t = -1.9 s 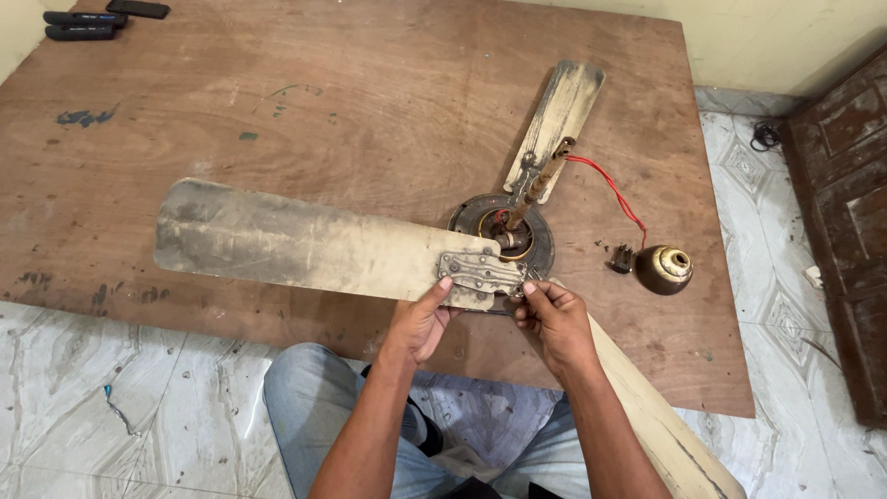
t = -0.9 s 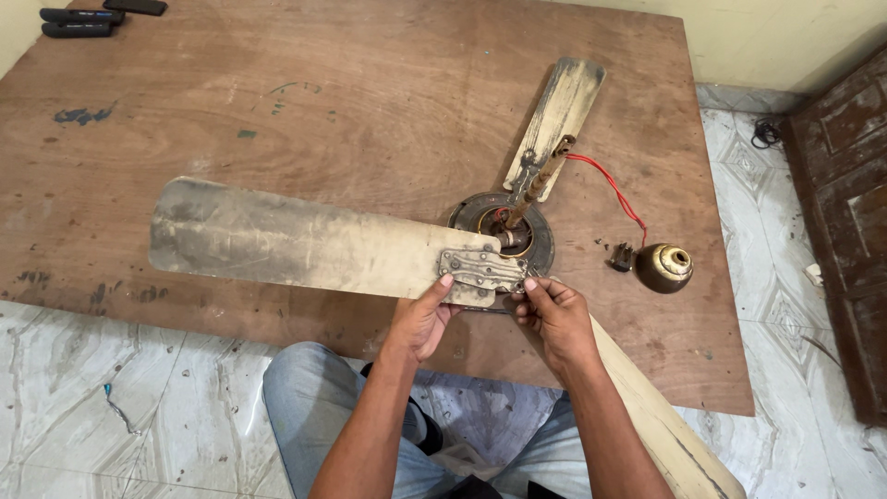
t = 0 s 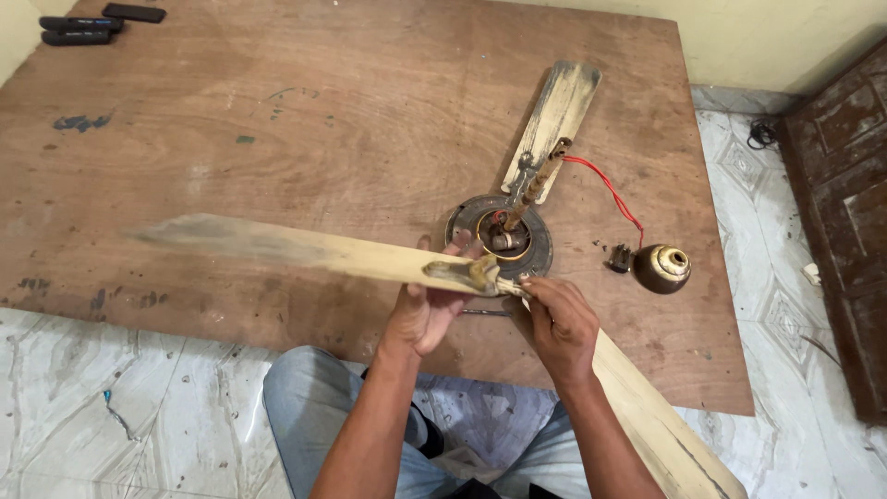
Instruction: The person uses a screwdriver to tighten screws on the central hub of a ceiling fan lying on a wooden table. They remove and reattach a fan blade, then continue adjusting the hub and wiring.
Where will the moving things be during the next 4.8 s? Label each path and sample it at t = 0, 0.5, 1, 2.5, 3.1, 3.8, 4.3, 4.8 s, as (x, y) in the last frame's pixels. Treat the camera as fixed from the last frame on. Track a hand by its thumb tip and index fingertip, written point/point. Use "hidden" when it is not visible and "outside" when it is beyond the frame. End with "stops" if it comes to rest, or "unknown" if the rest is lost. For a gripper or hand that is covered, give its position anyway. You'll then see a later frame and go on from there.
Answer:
detached cream fan blade: (333, 254) (345, 243) (336, 241) (349, 238) (332, 221) (337, 235) (325, 239) (325, 239)
red-handled screwdriver: hidden hidden hidden (467, 313) (467, 313) (479, 320) (450, 310) (416, 295)
left hand: (413, 286)/(432, 242) (447, 272)/(453, 259) (445, 277)/(450, 262) (346, 293)/(371, 290) (286, 305)/(285, 307) (288, 335)/(281, 345) (440, 316)/(445, 301) (435, 274)/(429, 278)
right hand: (519, 294)/(528, 284) (533, 282)/(524, 280) (525, 287)/(517, 285) (368, 339)/(350, 311) (476, 345)/(475, 319) (481, 330)/(477, 316) (457, 329)/(456, 315) (524, 340)/(540, 301)

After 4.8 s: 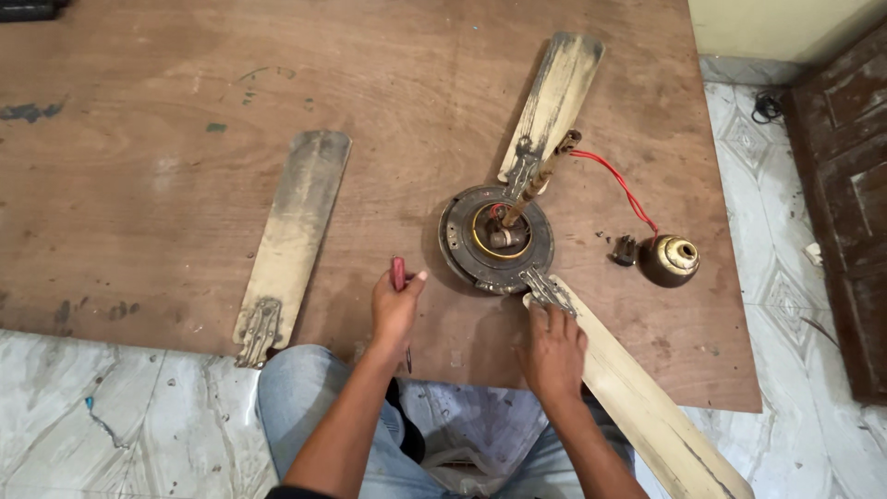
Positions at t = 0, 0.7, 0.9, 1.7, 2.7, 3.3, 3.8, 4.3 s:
red-handled screwdriver: (402, 305) (436, 300) (445, 306) (499, 324) (425, 332) (389, 249) (396, 285) (395, 315)
left hand: (421, 274)/(414, 278) (449, 270)/(442, 275) (458, 279)/(451, 281) (508, 300)/(498, 307) (435, 308)/(433, 304) (388, 225)/(392, 211) (388, 262)/(393, 251) (401, 287)/(408, 285)
right hand: (519, 345)/(535, 303) (596, 328)/(592, 306) (619, 309)/(612, 290) (651, 234)/(650, 227) (517, 234)/(519, 221) (498, 256)/(530, 210) (505, 249)/(537, 216) (502, 264)/(544, 197)

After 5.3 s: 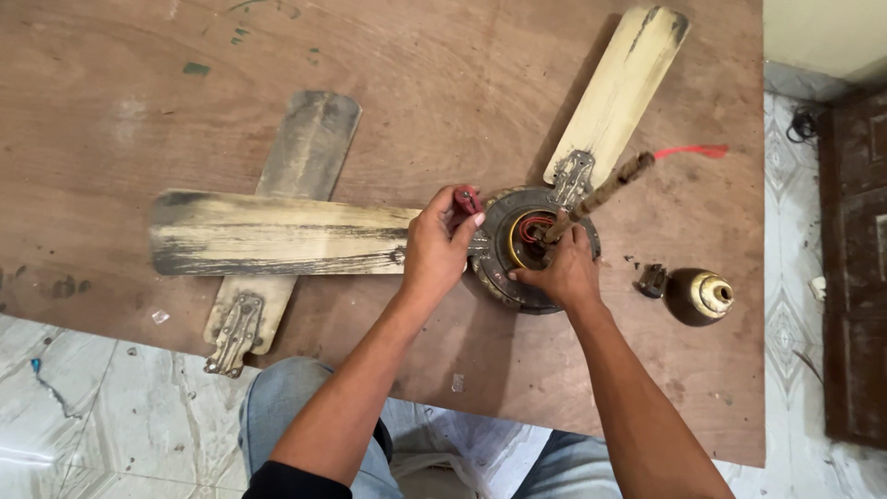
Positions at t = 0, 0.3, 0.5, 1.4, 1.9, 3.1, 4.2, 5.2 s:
red-handled screwdriver: (467, 209) (473, 214) (474, 217) (489, 221) (499, 223) (503, 227) (509, 227) hidden
left hand: (481, 215)/(477, 192) (486, 227)/(479, 177) (486, 228)/(481, 174) (496, 232)/(503, 183) (502, 233)/(515, 197) (505, 239)/(511, 208) (502, 234)/(519, 204) (502, 224)/(515, 200)

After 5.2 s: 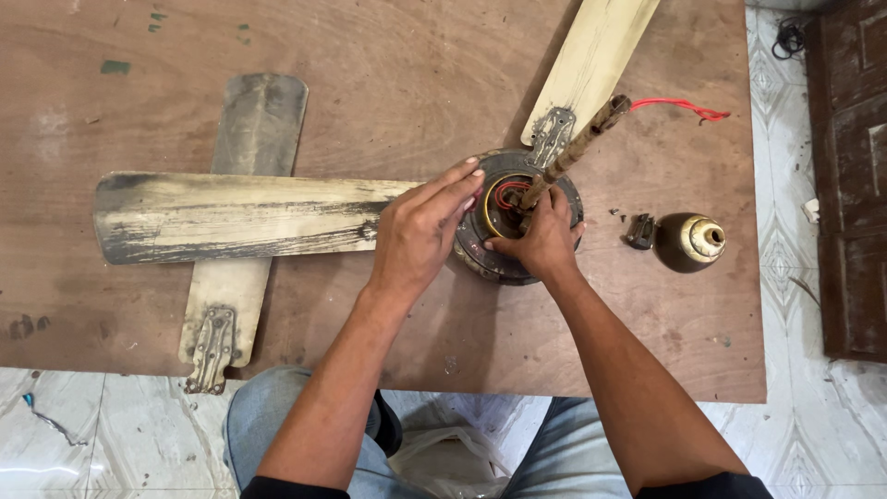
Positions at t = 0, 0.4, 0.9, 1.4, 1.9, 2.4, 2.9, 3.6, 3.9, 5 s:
left hand: (471, 200)/(482, 173) (480, 201)/(480, 177) (475, 203)/(488, 177) (480, 201)/(484, 178) (478, 202)/(484, 182) (482, 205)/(485, 185) (478, 205)/(482, 185) (488, 209)/(488, 188) stops

